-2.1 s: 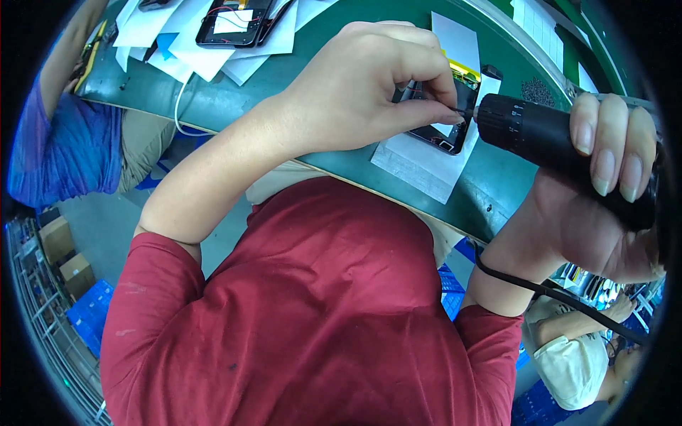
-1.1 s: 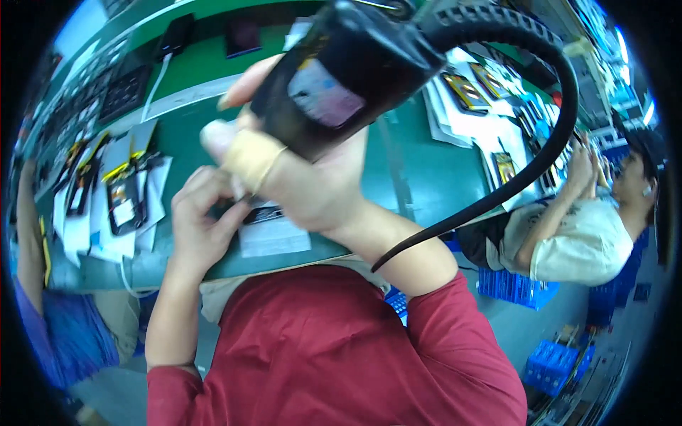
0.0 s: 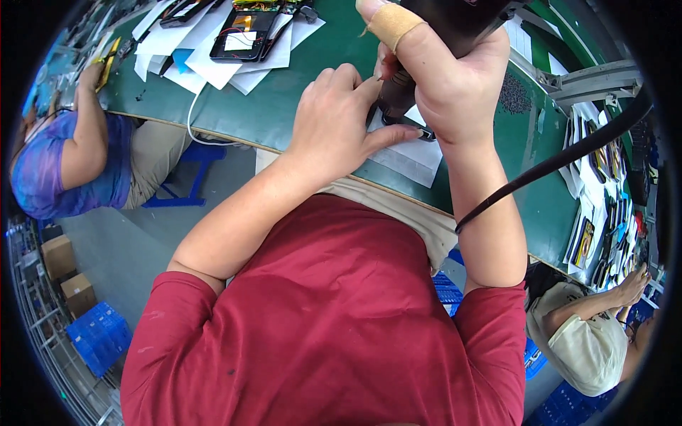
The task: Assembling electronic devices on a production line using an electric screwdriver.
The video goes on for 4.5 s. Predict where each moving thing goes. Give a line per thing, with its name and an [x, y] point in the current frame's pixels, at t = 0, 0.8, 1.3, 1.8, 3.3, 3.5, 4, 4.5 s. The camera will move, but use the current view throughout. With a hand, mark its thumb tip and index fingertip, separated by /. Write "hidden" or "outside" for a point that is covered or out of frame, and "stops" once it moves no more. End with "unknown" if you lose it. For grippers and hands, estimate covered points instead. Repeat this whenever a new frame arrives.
black electric screwdriver: [437, 37] [421, 15] [612, 127] [547, 186] hidden hidden hidden hidden
thin red and black wires: hidden hidden [425, 101] [429, 94] [475, 116] [477, 114] stops
left hand: [407, 137]/[381, 89] [412, 135]/[388, 90] [398, 112]/[388, 78] [399, 83]/[389, 86] [409, 133]/[401, 65] [405, 122]/[395, 68] [406, 127]/[393, 69] [406, 130]/[394, 73]
right hand: [382, 43]/[398, 4] [361, 25]/[378, 21] unknown

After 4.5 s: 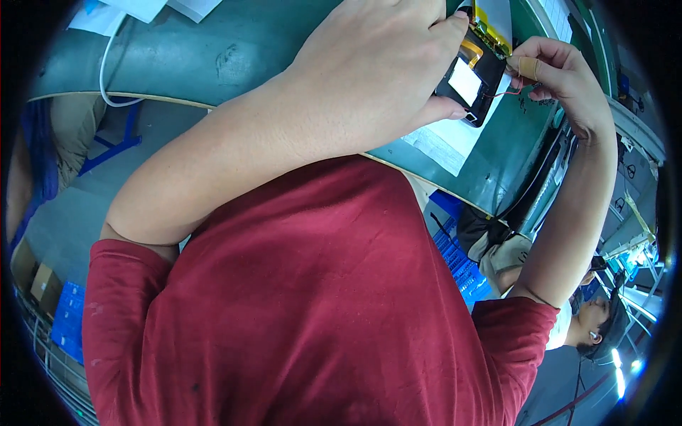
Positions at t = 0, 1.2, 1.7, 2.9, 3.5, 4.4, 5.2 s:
silver battery with yellow tape: [492, 17] [492, 17] [484, 9] [505, 63] [461, 78] [450, 75] [451, 80]
thin red and black wires: [510, 92] [499, 84] [491, 75] [485, 82] [490, 82] stops
left hand: [451, 108]/[455, 27] [467, 40]/outside [494, 1]/outside [504, 64]/[505, 51] [427, 114]/[480, 54] [427, 105]/[473, 40] [425, 120]/[479, 32]
right hand: [513, 57]/[510, 59] [505, 85]/[513, 78] [488, 79]/[500, 72] [449, 127]/[458, 120] [473, 100]/[495, 80] [444, 121]/[468, 89] [463, 108]/[492, 80]

